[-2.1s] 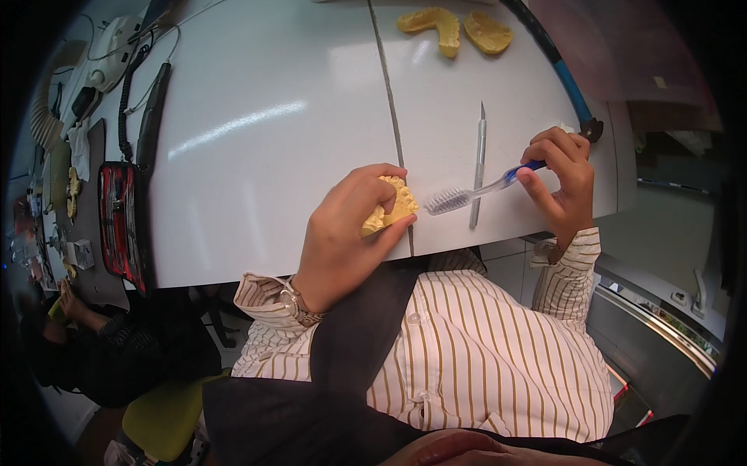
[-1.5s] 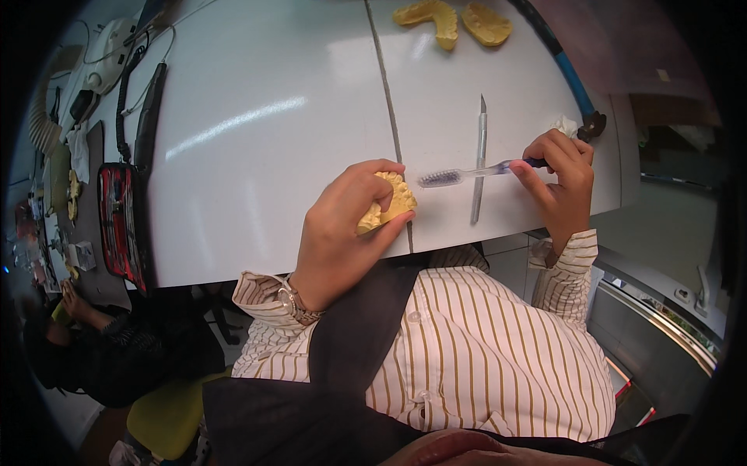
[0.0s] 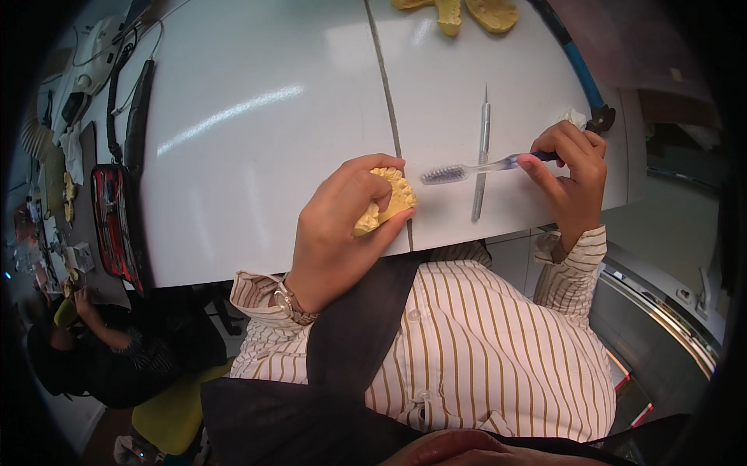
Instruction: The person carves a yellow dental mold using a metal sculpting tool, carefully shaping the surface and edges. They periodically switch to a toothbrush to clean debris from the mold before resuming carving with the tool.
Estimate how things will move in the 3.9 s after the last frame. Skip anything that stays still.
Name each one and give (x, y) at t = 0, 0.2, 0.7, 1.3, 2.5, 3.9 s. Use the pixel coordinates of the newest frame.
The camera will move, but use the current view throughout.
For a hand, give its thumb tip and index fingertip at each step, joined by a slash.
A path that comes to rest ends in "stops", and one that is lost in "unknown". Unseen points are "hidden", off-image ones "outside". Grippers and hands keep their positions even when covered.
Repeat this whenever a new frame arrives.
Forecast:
yellow dental mold: (392, 198) (392, 198) (393, 199) (393, 198) (400, 220) (402, 224)
blue and clear toothbrush: (495, 167) (490, 157) (500, 69) stops
metal sculpting knife: (483, 155) (483, 155) (483, 155) (478, 190) (507, 235) (508, 253)
left hand: (406, 212)/(372, 209) (406, 212)/(370, 209) (408, 212)/(372, 206) (410, 214)/(374, 205) (423, 220)/(405, 190) (424, 218)/(419, 168)
right hand: (503, 167)/(535, 160) (500, 164)/(533, 157) (535, 106)/(534, 87) (503, 152)/(500, 133) (441, 235)/(450, 209) (437, 237)/(448, 228)

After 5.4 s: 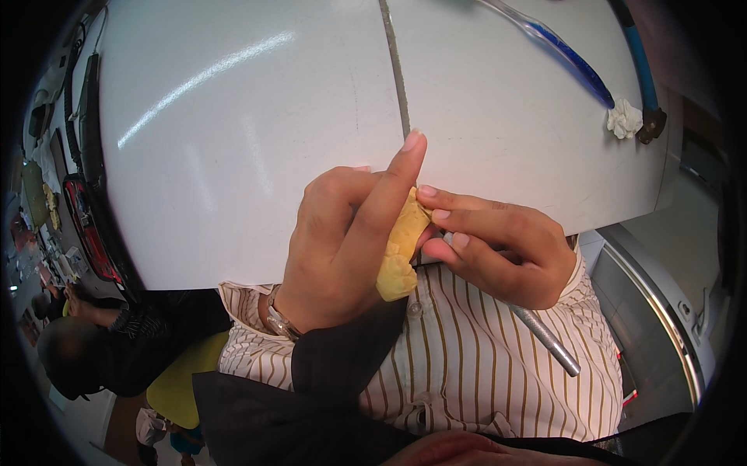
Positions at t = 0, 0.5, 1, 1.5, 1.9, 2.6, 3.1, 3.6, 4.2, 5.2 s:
yellow dental mold: (403, 241) (389, 230) (367, 177) (382, 166) (380, 150) (379, 168) (408, 221) (399, 233) (385, 258) (402, 257)
metal sculpting knife: (517, 310) (529, 288) (473, 218) (484, 128) (473, 106) (475, 135) (564, 218) (537, 262) (524, 261) (519, 295)
left hand: (418, 220)/(423, 138) (414, 225)/(398, 129) (396, 181)/(377, 146) (388, 195)/(370, 145) (392, 179)/(366, 117) (399, 201)/(379, 121) (419, 261)/(412, 180) (409, 278)/(398, 185) (405, 302)/(375, 196) (412, 309)/(380, 261)
right hand: (436, 234)/(460, 245) (431, 255)/(460, 242) (417, 182)/(433, 178) (419, 134)/(438, 119) (415, 116)/(431, 103) (414, 156)/(433, 139) (461, 194)/(478, 185) (442, 210)/(447, 216) (429, 231)/(436, 228) (430, 236)/(440, 239)

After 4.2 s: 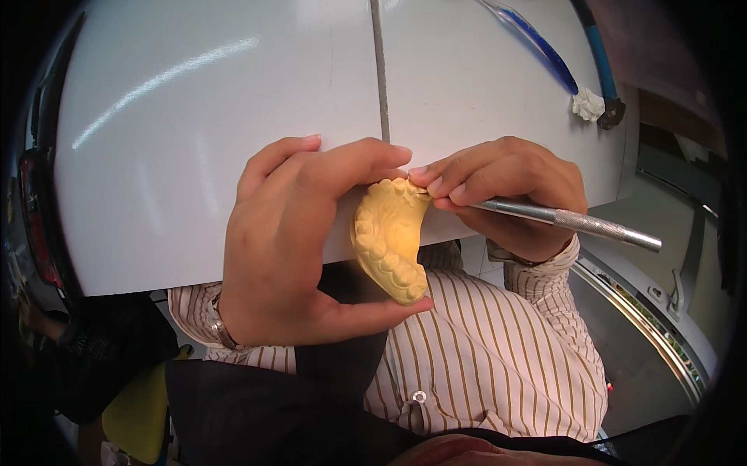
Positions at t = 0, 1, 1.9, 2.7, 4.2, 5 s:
yellow dental mold: (390, 238) (403, 241) (403, 237) (396, 245) (393, 249) (387, 178)
metal sculpting knife: (545, 214) (546, 240) (571, 198) (545, 234) (540, 229) (514, 76)
left hand: (404, 298)/(392, 151) (415, 305)/(383, 242) (404, 299)/(385, 233) (398, 297)/(394, 233) (396, 302)/(390, 234) (410, 246)/(377, 107)
right hand: (437, 204)/(450, 195) (436, 211)/(456, 207) (452, 197)/(483, 181) (439, 219)/(459, 212) (449, 230)/(446, 211) (458, 163)/(463, 95)

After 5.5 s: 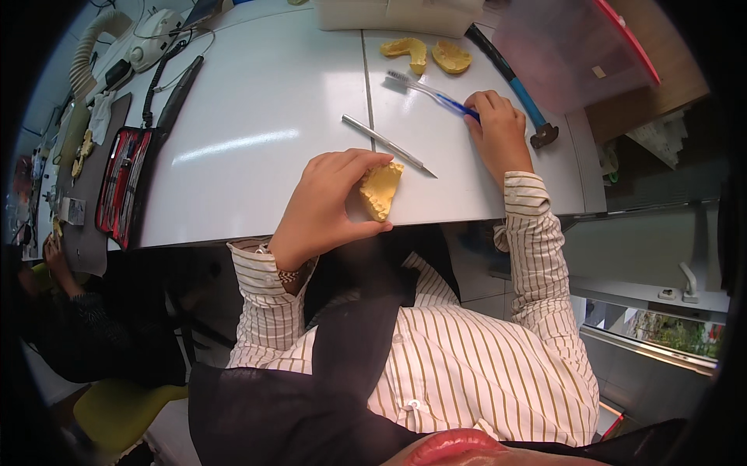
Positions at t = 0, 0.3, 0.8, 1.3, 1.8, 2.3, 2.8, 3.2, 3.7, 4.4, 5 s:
yellow dental mold: (381, 189) (370, 183) (369, 180) (374, 180) (370, 182) (371, 180) (371, 180) (371, 177) (367, 187) (383, 209) (370, 203)
blue and clear toothbrush: (439, 97) (442, 115) (446, 152) (453, 144) (448, 159) (442, 170) (477, 114) (425, 90) stops
metal sculpting knife: (389, 146) (389, 146) (389, 146) (389, 146) (389, 146) (389, 146) (389, 146) (389, 146) (406, 108) (438, 142) (433, 139)
left hand: (382, 223)/(384, 157) (378, 220)/(379, 156) (378, 218)/(378, 157) (381, 221)/(379, 156) (382, 217)/(373, 151) (382, 216)/(374, 151) (384, 216)/(374, 152) (387, 217)/(374, 142) (386, 225)/(368, 145) (389, 254)/(380, 171) (393, 264)/(362, 146)
right hand: (465, 110)/(470, 104) (462, 127)/(469, 120) (459, 153)/(472, 143) (463, 147)/(483, 142) (456, 166)/(480, 163) (448, 173)/(471, 172) (481, 126)/(498, 131) (417, 131)/(416, 113) (440, 132)/(449, 132) (421, 183)/(422, 160) (417, 176)/(421, 160)

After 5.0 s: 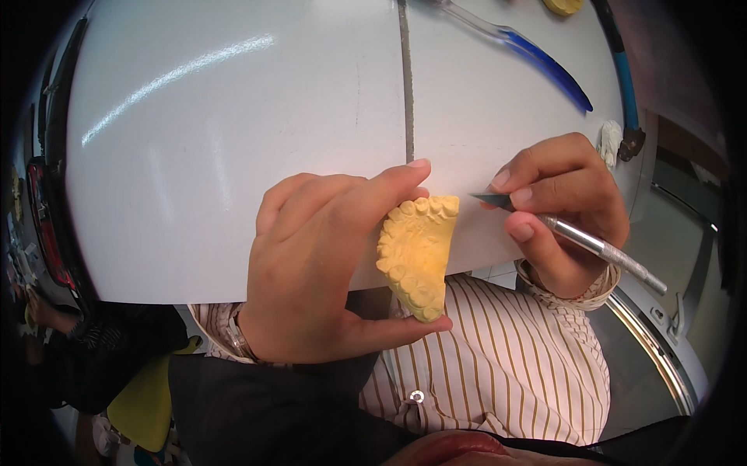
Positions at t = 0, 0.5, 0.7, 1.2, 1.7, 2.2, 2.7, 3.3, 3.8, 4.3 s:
yellow dental mold: (418, 253) (421, 258) (423, 265) (426, 271) stops
metal sculpting knife: (572, 234) (556, 255) (550, 282) (542, 296) (555, 311) (543, 292) (531, 305) (518, 309) (519, 306) (532, 299)
left hand: (435, 320)/(416, 158) (434, 320)/(424, 181) (433, 315)/(431, 204) (439, 316)/(427, 215) (442, 318)/(425, 215) (442, 317)/(424, 213) (440, 316)/(425, 212) (444, 315)/(427, 211) (443, 316)/(428, 214) (445, 313)/(433, 215)
right hand: (501, 225)/(516, 207) (473, 251)/(504, 235) (460, 251)/(494, 250) (457, 254)/(497, 256) (463, 259)/(497, 258) (461, 254)/(499, 258) (455, 250)/(489, 258) (449, 254)/(489, 263) (451, 257)/(490, 266) (456, 262)/(493, 264)

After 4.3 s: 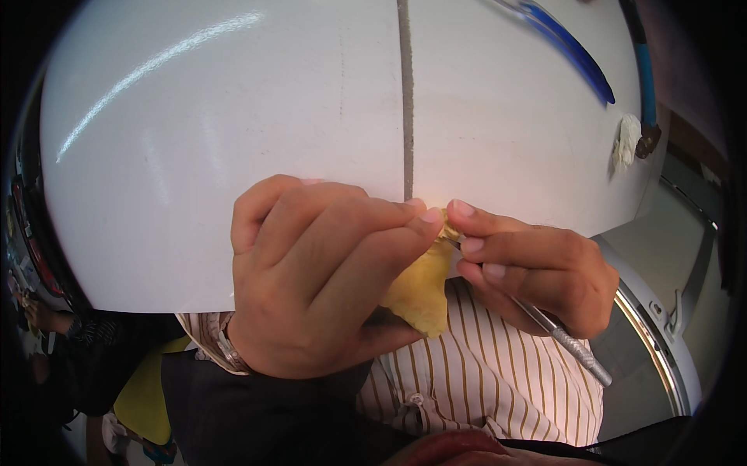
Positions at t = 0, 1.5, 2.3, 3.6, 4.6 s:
metal sculpting knife: (537, 316) (530, 306) (514, 334) (520, 313) (523, 309)
right hand: (454, 266)/(496, 274) (449, 263)/(489, 272) (446, 265)/(470, 272) (460, 284)/(464, 257) (463, 288)/(465, 265)

